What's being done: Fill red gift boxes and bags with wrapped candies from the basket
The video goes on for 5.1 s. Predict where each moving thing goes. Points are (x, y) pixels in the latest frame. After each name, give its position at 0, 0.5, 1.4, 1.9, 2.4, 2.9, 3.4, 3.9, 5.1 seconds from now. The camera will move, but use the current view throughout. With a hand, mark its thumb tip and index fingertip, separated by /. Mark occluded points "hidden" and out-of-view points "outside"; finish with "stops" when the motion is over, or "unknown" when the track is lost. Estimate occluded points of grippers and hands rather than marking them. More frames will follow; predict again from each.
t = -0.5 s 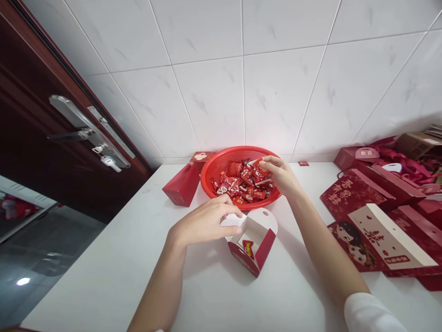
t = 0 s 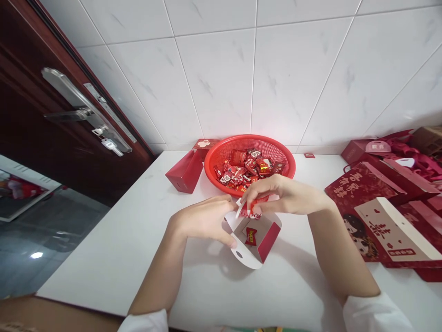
small red gift box: (254, 232) (251, 234) (267, 236) (267, 236) (267, 236) (267, 236) (267, 236) (267, 236) (271, 241)
handful of wrapped candies: (250, 207) (247, 229) (260, 230) (260, 230) (260, 230) (260, 230) (260, 230) (260, 230) hidden
red wrapped candy: hidden hidden hidden hidden hidden (241, 156) (263, 169) (267, 211) hidden
right hand: (252, 209)/(248, 211) (254, 219)/(240, 220) (292, 189)/(281, 182) (304, 188)/(292, 182) (297, 191)/(286, 184) (293, 188)/(283, 181) (268, 180)/(258, 170) (271, 203)/(259, 211) (285, 229)/(279, 206)

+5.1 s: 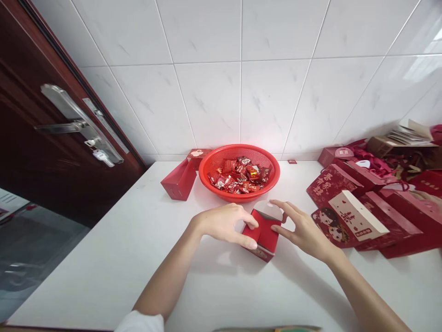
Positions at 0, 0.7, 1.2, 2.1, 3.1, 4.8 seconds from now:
small red gift box: (262, 234) (261, 235) (269, 224) (326, 178) (310, 158) (319, 158)
left hand: (255, 248)/(258, 234) (260, 233)/(257, 225) (271, 227)/(263, 222) (249, 218)/(250, 200) (205, 191)/(208, 179) (178, 180)/(170, 170)
right hand: (273, 223)/(268, 204) (267, 232)/(263, 223) (259, 239)/(264, 213) (329, 178)/(327, 160) (295, 167)/(297, 164) (277, 156)/(276, 151)

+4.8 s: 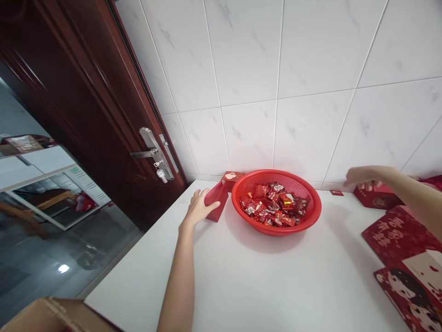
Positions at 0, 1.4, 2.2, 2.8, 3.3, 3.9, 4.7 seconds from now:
red gift bag with window: (216, 199) (278, 238) (291, 266) stops
handful of wrapped candies: hidden hidden hidden hidden (297, 190) (304, 185) (295, 181)
left hand: (215, 201)/(209, 190) (263, 219)/(272, 204) (286, 247)/(294, 238) (272, 195)/(281, 194) (276, 199)/(270, 196) (281, 191)/(280, 189) (292, 184)/(288, 181)
right hand: (318, 187)/(317, 181) (282, 199)/(277, 210) (297, 189)/(298, 197) (291, 184)/(292, 186) (293, 185)/(293, 185) (300, 179)/(305, 182) (296, 178)/(294, 179)

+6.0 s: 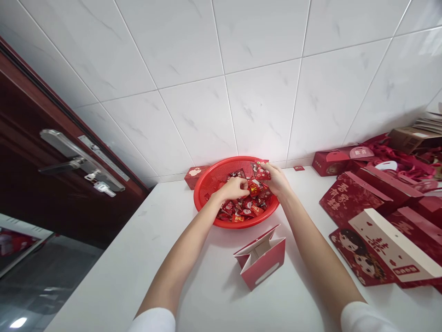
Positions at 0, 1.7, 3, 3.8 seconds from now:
red gift bag with window: (262, 259) (251, 245) (252, 247) (248, 243)
handful of wrapped candies: (261, 172) (254, 216) (248, 227) (250, 270)
left hand: (246, 192)/(245, 192) (238, 229)/(246, 222) (243, 245)/(247, 218) (228, 218)/(228, 208)
right hand: (257, 163)/(259, 165) (247, 223)/(262, 225) (247, 220)/(241, 224) (248, 206)/(263, 215)

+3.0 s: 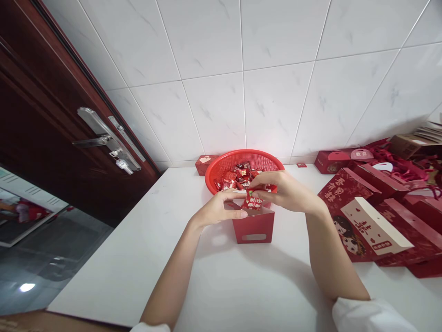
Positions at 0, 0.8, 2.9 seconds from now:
red gift bag with window: (253, 224) (251, 218) (354, 166)
handful of wrapped candies: (255, 198) (253, 232) hidden
left hand: (248, 215)/(252, 196) (237, 192)/(237, 186) (242, 198)/(246, 198)
right hand: (254, 192)/(249, 196) (256, 181)/(267, 191) (351, 154)/(356, 149)

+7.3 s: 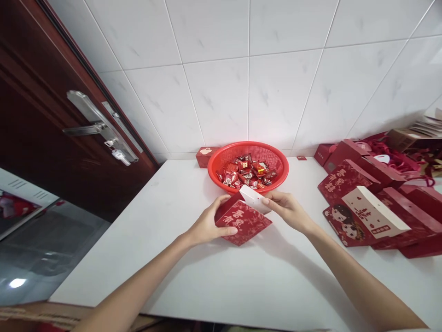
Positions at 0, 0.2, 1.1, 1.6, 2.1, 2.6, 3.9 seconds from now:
red floral gift bag: (242, 219) (250, 226) (251, 228) stops
left hand: (238, 229)/(232, 198) (230, 215)/(227, 190) (234, 219)/(243, 219) (220, 189)/(223, 194) (245, 175)/(249, 176) (240, 189)/(250, 188) (245, 160)/(243, 158)
right hand: (262, 199)/(263, 207) (255, 193)/(262, 206) (257, 184)/(252, 180) (257, 190)/(251, 184) (253, 172)/(254, 170) (253, 162)/(258, 167) (258, 158)/(257, 155)

